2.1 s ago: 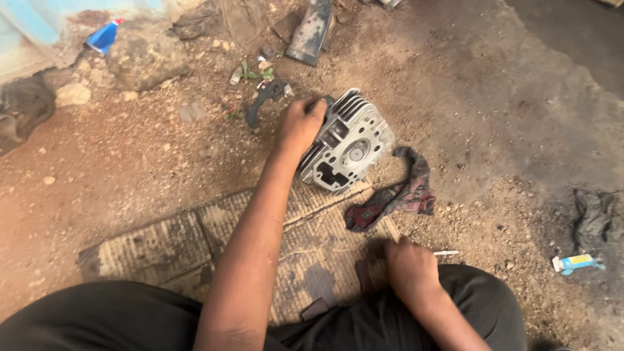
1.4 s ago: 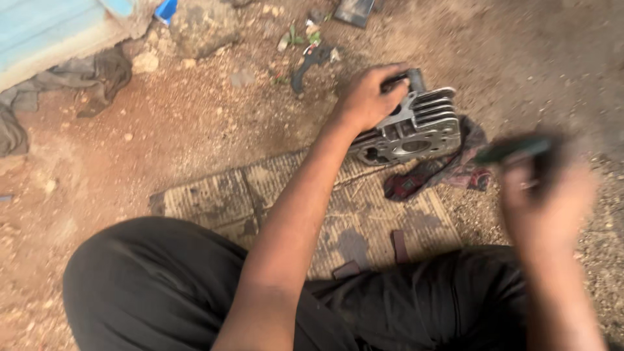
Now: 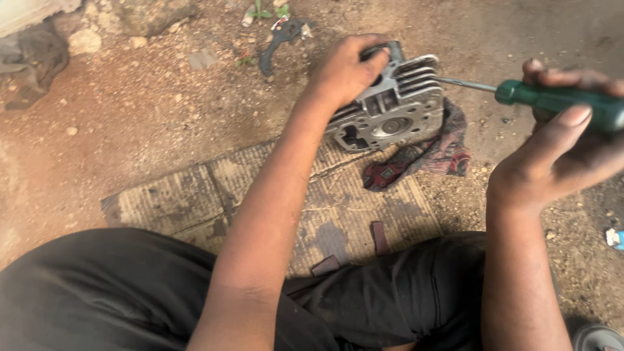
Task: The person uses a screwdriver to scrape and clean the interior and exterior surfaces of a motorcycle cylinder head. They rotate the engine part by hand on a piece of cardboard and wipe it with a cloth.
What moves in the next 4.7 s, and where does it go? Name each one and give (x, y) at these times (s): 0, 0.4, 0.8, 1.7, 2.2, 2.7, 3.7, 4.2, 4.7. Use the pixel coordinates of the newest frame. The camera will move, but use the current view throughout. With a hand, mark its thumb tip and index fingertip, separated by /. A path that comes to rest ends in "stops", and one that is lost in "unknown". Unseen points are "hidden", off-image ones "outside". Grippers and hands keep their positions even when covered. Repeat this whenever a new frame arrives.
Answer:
finned metal cylinder head: (392, 105) (390, 99) (391, 101) (383, 94) (399, 102) (396, 102) (396, 104) (395, 96) (392, 106)
green-handled screwdriver: (527, 95) (538, 62) (512, 58) (449, 69) (511, 65) (420, 105) (504, 81) (410, 135) (521, 79)
left hand: (385, 55)/(384, 41) (384, 45)/(384, 36) (386, 48)/(384, 38) (369, 36)/(371, 45) (401, 57)/(393, 38) (397, 58)/(382, 44) (393, 58)/(386, 39) (393, 56)/(384, 37) (389, 61)/(383, 42)
right hand: (574, 107)/(608, 83) (604, 63)/(619, 56) (566, 65)/(589, 52) (458, 94)/(476, 90) (547, 75)/(576, 60) (408, 132)/(408, 138) (541, 87)/(570, 73) (396, 126)/(406, 131) (571, 77)/(587, 77)

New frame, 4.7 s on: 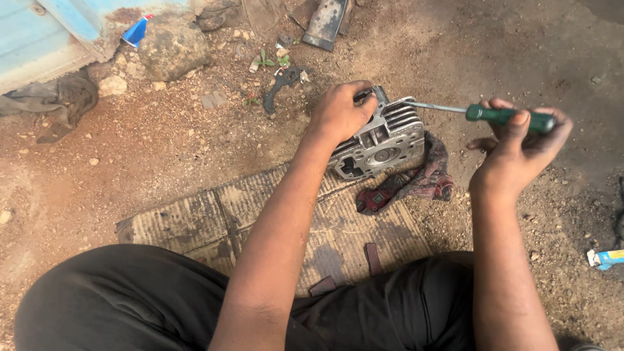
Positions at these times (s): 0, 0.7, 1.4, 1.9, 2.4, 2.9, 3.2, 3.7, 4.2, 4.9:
finned metal cylinder head: (378, 137) (381, 133) (383, 128) (383, 127) (393, 128) (392, 130) (382, 133) (372, 134) (375, 133) (377, 136)
green-handled screwdriver: (483, 114) (437, 132) (506, 133) (455, 147) (432, 139) (433, 149) (438, 147) (387, 172) (377, 184) (401, 172)
left hand: (373, 99)/(368, 84) (376, 97)/(370, 81) (372, 90)/(372, 84) (375, 84)/(372, 80) (400, 81)/(385, 82) (405, 85)/(389, 84) (391, 90)/(381, 86) (370, 88)/(365, 83) (373, 92)/(368, 83) (373, 92)/(365, 83)
right hand: (521, 112)/(536, 112) (441, 131)/(465, 139) (552, 125)/(552, 128) (492, 133)/(509, 138) (445, 140)/(469, 143) (449, 156)/(469, 160) (463, 149)/(480, 151) (384, 189)/(412, 196) (360, 196)/(376, 198) (402, 192)/(404, 172)

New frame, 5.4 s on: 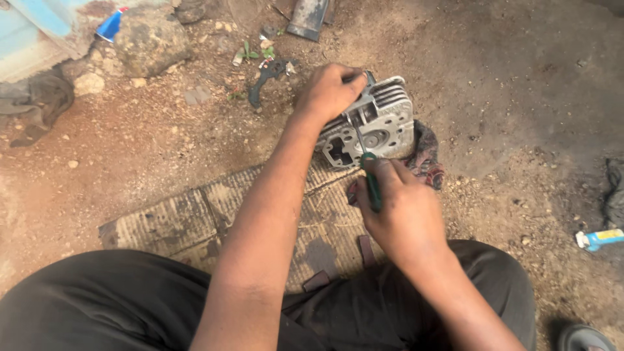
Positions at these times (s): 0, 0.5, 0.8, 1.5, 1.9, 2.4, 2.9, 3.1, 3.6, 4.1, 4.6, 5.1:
green-handled screwdriver: (369, 163) (376, 161) (384, 162) (363, 178) (354, 173) (366, 173) (394, 151) (382, 161) (355, 175) (380, 158) (352, 167) (379, 156)
left hand: (363, 81)/(355, 75) (363, 73)/(357, 69) (366, 78)/(359, 76) (356, 79)/(350, 77) (354, 77)/(348, 77) (351, 79)/(346, 75) (349, 74)/(346, 73) (347, 75)/(345, 77) (349, 73)/(346, 72) (344, 75)/(341, 76) (338, 72)/(339, 83) (340, 73)/(341, 85)
right hand: (359, 183)/(368, 163) (376, 179)/(377, 174) (386, 176)/(386, 173) (360, 196)/(361, 187) (352, 193)/(348, 180) (364, 195)/(361, 189) (414, 164)/(400, 171) (392, 178)/(382, 182) (345, 197)/(346, 190) (384, 176)/(380, 179) (351, 197)/(346, 179) (383, 183)/(382, 184)

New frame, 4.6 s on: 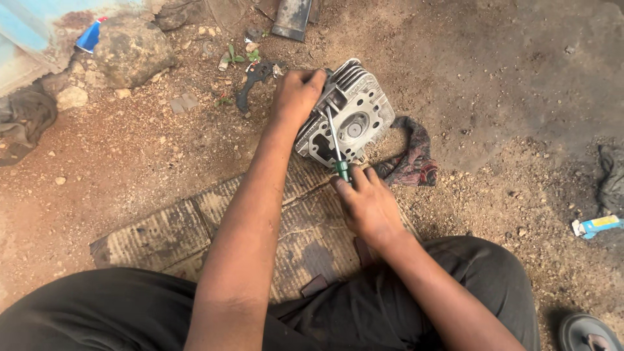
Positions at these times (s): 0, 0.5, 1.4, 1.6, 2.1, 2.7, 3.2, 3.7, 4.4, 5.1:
finned metal cylinder head: (347, 115) (348, 115) (354, 126) (364, 122) (368, 120) (368, 119) (371, 119) stops
green-handled screwdriver: (341, 168) (367, 157) (374, 163) (341, 176) (359, 163) (411, 134) (359, 161) (378, 151) (363, 162) (398, 145)
left hand: (322, 73)/(324, 84) (324, 74)/(327, 86) (347, 81)/(345, 73) (364, 78)/(353, 71) (374, 74)/(363, 72) (377, 70)/(361, 70) (380, 68)/(363, 79) (381, 70)/(360, 71) (380, 68)/(360, 77) (381, 70)/(362, 81)
right hand: (342, 199)/(335, 181) (372, 184)/(371, 184) (401, 201)/(378, 196) (323, 214)/(327, 204) (340, 201)/(347, 193) (434, 139)/(433, 155) (346, 195)/(352, 191) (364, 188)/(368, 183) (362, 197)/(352, 180) (389, 169)/(403, 175)

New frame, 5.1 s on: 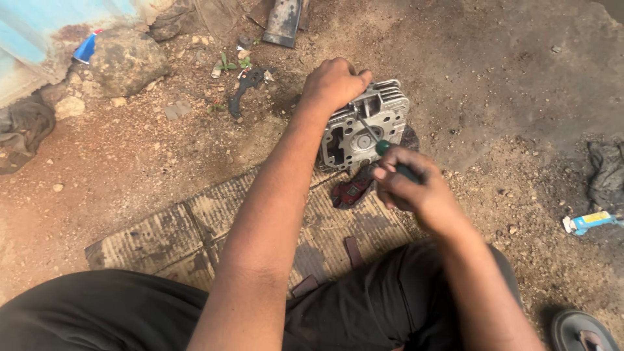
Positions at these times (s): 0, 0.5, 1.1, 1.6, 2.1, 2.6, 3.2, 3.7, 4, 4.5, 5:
green-handled screwdriver: (384, 148) (366, 169) (369, 164) (360, 167) (367, 161) (378, 159) (357, 164) (380, 156) (371, 161) (366, 162) (414, 139)
right hand: (376, 172)/(390, 179) (358, 205)/(354, 189) (358, 213)/(364, 199) (346, 202)/(342, 196) (361, 206)/(368, 196) (372, 205)/(377, 192) (343, 203)/(341, 193) (382, 205)/(389, 192) (366, 205)/(371, 193) (363, 209)/(359, 196) (465, 142)/(447, 139)

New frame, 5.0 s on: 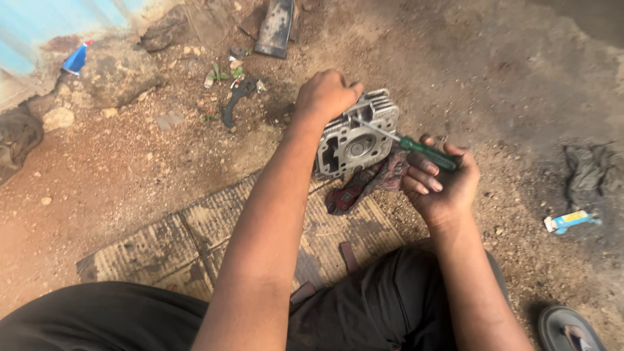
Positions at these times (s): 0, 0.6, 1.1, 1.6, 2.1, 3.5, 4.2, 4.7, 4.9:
finned metal cylinder head: (357, 135) (343, 137) (326, 159) (327, 181) (320, 169) (301, 164) (304, 153) (306, 139) (305, 140)
green-handled screwdriver: (407, 143) (466, 173) (410, 199) (410, 199) (410, 199) (410, 199) (395, 203) (421, 169) (415, 142)
left hand: (360, 87)/(342, 90) (319, 99)/(306, 74) (285, 130)/(289, 100) (272, 149)/(264, 119) (271, 151)/(279, 143) (275, 127)/(268, 123) (258, 106)/(258, 117) (257, 109)/(258, 121) (263, 112)/(264, 125)
right hand: (451, 147)/(434, 144) (466, 169)/(459, 163) (392, 140)/(373, 136) (376, 179)/(376, 154) (364, 154)/(363, 140) (353, 156)/(337, 151) (382, 172)/(393, 176) (416, 167)/(432, 169) (421, 149)/(427, 135)

